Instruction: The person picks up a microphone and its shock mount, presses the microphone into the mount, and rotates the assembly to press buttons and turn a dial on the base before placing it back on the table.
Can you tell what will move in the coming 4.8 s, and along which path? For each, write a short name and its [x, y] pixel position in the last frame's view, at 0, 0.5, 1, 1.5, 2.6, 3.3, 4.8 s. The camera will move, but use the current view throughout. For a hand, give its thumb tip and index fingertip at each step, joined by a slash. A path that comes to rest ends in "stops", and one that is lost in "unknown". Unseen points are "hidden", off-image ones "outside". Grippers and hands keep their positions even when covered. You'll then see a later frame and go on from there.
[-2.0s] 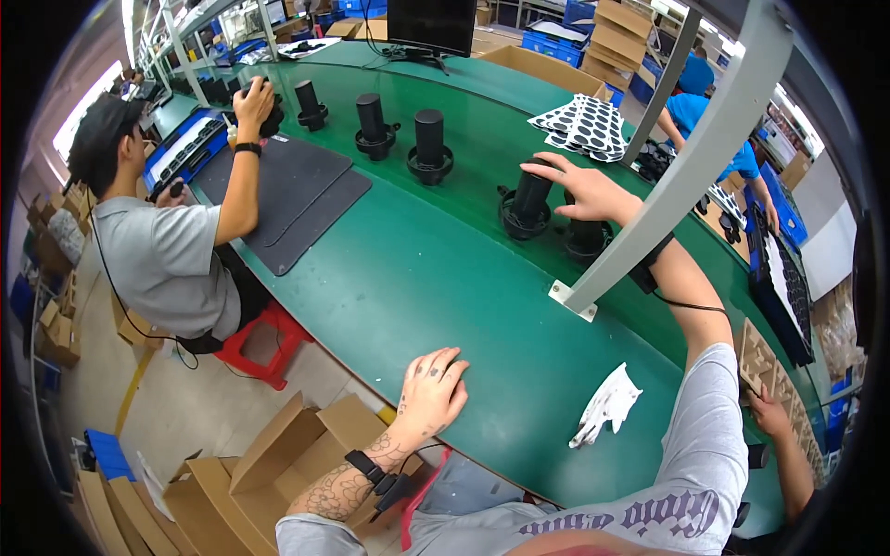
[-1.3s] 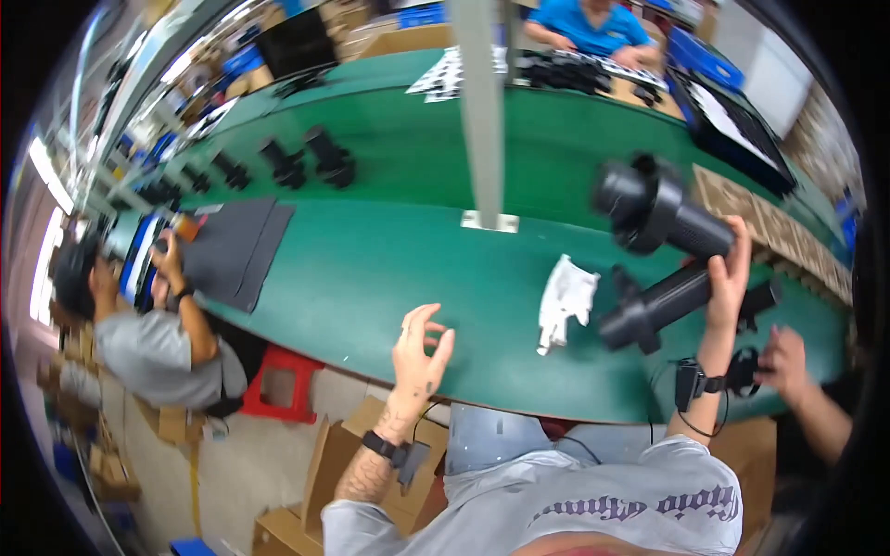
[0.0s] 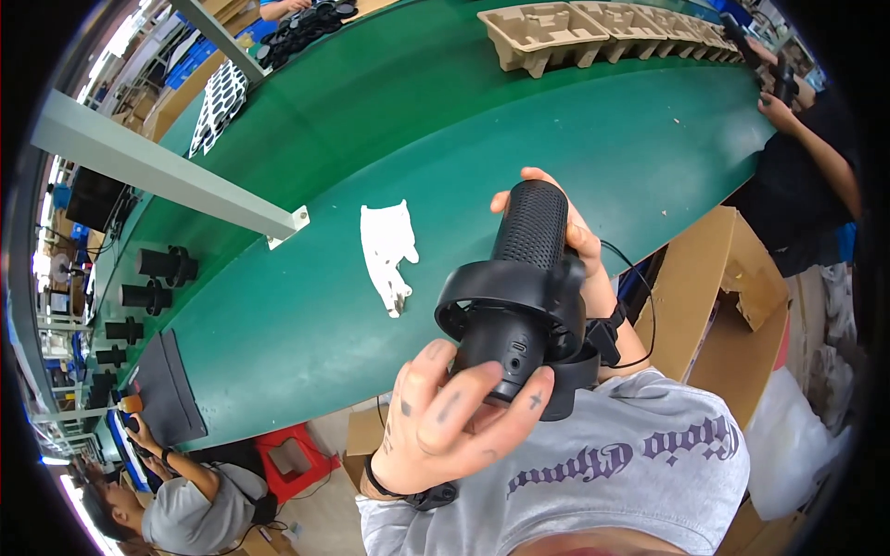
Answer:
black microphone with shock mount: [515, 289] [518, 290] [521, 295] [525, 295] [527, 266] [520, 286] [573, 289]
black microphone with shock mount: [567, 368] [568, 379] [572, 376] [597, 295] [581, 296] [572, 359] [635, 283]
left hand: [493, 378]/[551, 379] [509, 389]/[551, 398] [524, 400]/[547, 414] [506, 388]/[464, 344] [494, 359]/[410, 289] [531, 376]/[479, 349] [521, 423]/[508, 357]
right hand: [578, 226]/[514, 164] [585, 220]/[529, 160] [584, 219]/[526, 159] [586, 300]/[519, 244] [613, 217]/[560, 145] [582, 214]/[520, 163] [638, 295]/[579, 232]

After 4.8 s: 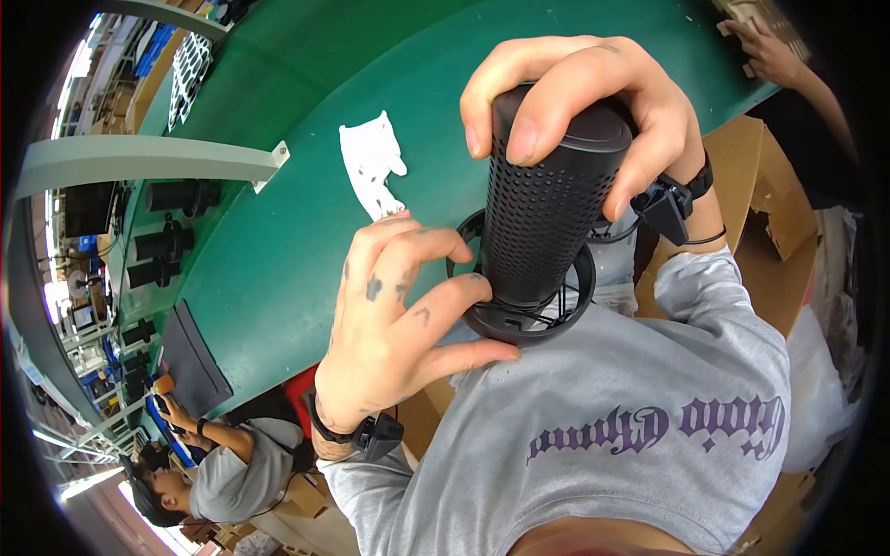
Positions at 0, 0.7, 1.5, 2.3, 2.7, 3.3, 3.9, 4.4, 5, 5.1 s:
black microphone with shock mount: [540, 215] [540, 251] [572, 322] [472, 238] [462, 227] [476, 255] [480, 261] [491, 286] [515, 289] [518, 289]
black microphone with shock mount: [612, 215] [613, 168] [626, 226] [635, 239] [618, 283] [623, 287] [578, 305] [589, 347] hidden hidden
left hand: [500, 360]/[474, 292] [520, 375]/[506, 328] [546, 443]/[542, 401] [499, 325]/[407, 267] [502, 305]/[377, 245] [485, 334]/[374, 270] [511, 330]/[391, 294] [522, 355]/[428, 343] [525, 383]/[561, 399] [524, 373]/[573, 404]
right hand: [620, 227]/[526, 152] [595, 265]/[498, 224] [621, 322]/[531, 289] [633, 272]/[559, 213] [568, 313]/[505, 281] [579, 287]/[526, 266] [566, 142]/[487, 174] [589, 154]/[478, 170] [572, 145]/[461, 155] [577, 151]/[461, 156]

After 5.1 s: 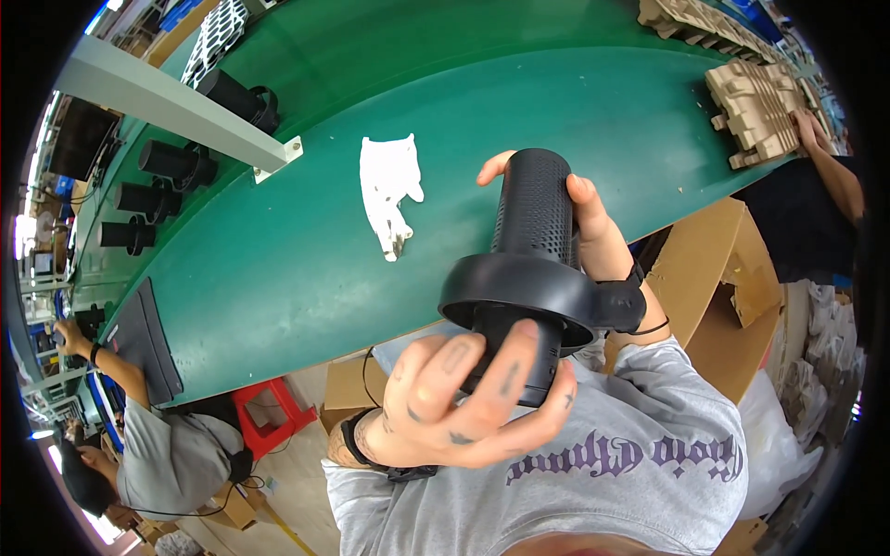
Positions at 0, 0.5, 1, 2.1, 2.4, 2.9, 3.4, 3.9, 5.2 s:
black microphone with shock mount: [528, 275] [543, 275] [678, 125] [642, 84] [630, 86] [608, 85] [605, 109] [580, 109] [626, 69]
black microphone with shock mount: hidden hidden [563, 246] [548, 253] [545, 259] [540, 286] [533, 298] [532, 298] [669, 156]
left hand: [520, 357]/[569, 375] [511, 371]/[532, 368] [495, 340]/[390, 223] [499, 341]/[554, 342] [514, 354]/[560, 379] [495, 377]/[514, 384] [511, 392]/[533, 392] [525, 384]/[536, 380] [322, 298]/[331, 265]
right hand: [590, 174]/[488, 176] [583, 183]/[496, 179] [672, 159]/[627, 125] [646, 136]/[594, 128] [634, 139]/[582, 127] [603, 140]/[556, 138] [605, 165]/[541, 157] [572, 152]/[512, 140] [636, 52]/[674, 15]

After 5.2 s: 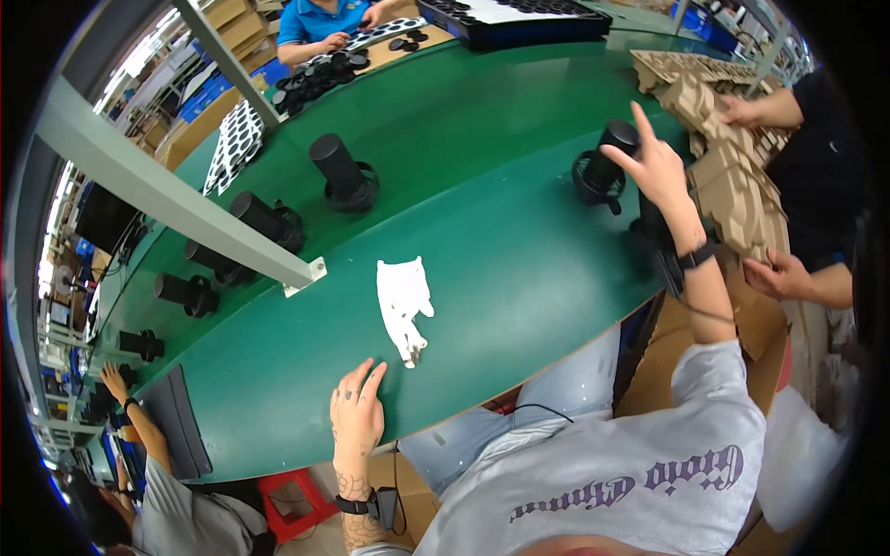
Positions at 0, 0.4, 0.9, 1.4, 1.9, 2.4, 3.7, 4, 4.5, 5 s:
black microphone with shock mount: [343, 174] [343, 174] [343, 174] [321, 233] [541, 348] [576, 406] hidden hidden hidden [556, 319]
black microphone with shock mount: [267, 222] [267, 222] [267, 222] [277, 231] [464, 268] [519, 326] [539, 353] [538, 355] [550, 365] [597, 154]
left hand: [369, 397]/[380, 366] [362, 410]/[359, 387] [376, 402]/[374, 385] [365, 406]/[364, 396] [401, 394]/[357, 350] [529, 397]/[480, 354] [549, 455]/[574, 457] [534, 447]/[558, 450] [524, 461]/[524, 461] [555, 407]/[476, 342]
right hand: [612, 148]/[633, 105] [671, 211]/[672, 186] [344, 157]/[339, 124] [296, 210]/[259, 198] [546, 224]/[521, 200] [584, 264]/[526, 221] [589, 265]/[512, 233] [582, 263]/[503, 235] [588, 280]/[497, 257] [621, 210]/[577, 197]

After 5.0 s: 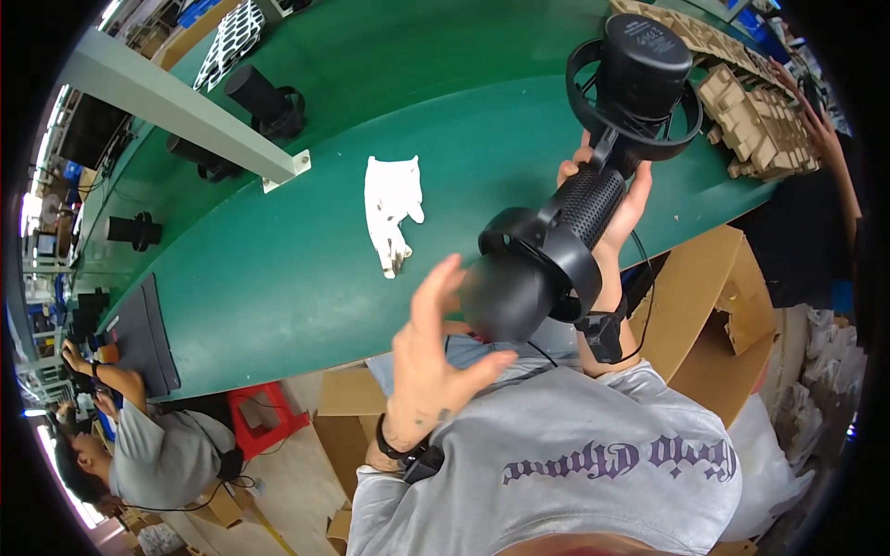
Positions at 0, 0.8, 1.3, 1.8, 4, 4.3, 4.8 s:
black microphone with shock mount: [545, 250] [549, 263] [557, 269] [567, 285] [588, 249] [582, 236] [593, 239]
black microphone with shock mount: [636, 90] [621, 78] [629, 86] [617, 106] [518, 98] [478, 123] [511, 116]
left hand: [527, 354]/[454, 260] [507, 359]/[515, 300] [529, 361]/[572, 379] [513, 368]/[556, 376] [527, 377]/[546, 335] [540, 354]/[532, 296] [516, 336]/[518, 265]
right hand: [644, 156]/[597, 126] [639, 150]/[579, 124] [634, 154]/[573, 125] [606, 149]/[570, 139] [623, 79]/[570, 90] [571, 51]/[529, 45] [603, 28]/outside

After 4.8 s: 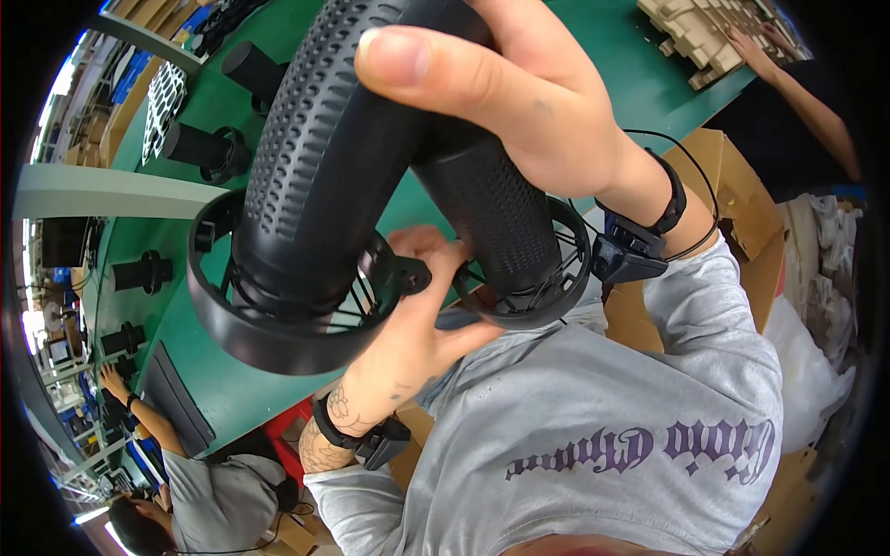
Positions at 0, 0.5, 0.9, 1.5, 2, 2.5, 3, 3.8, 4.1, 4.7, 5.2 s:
black microphone with shock mount: [506, 229] [514, 255] [507, 250] [507, 219] [373, 239] [360, 240] [378, 221] [432, 297] [436, 300] [454, 304] [451, 300]
black microphone with shock mount: [320, 188] [336, 197] [332, 206] [367, 146] [529, 5] [500, 29] [500, 29] [500, 29] [500, 29] [500, 29] hidden
left hand: [483, 315]/[462, 251] [520, 362]/[485, 297] [518, 368]/[487, 310] [555, 311]/[478, 214] [450, 297]/[403, 254] [453, 300]/[387, 263] [441, 301]/[370, 266] [464, 367]/[392, 383] [450, 385]/[469, 416] [484, 421]/[503, 420] [469, 397]/[433, 355]
right hand: [358, 37]/outside [414, 71]/outside [404, 114]/outside [453, 53]/outside outside [496, 210]/[480, 167] [437, 270]/[398, 139] [463, 147]/[420, 162] [465, 146]/[415, 161] [469, 139]/[419, 156] [431, 208]/[407, 156]

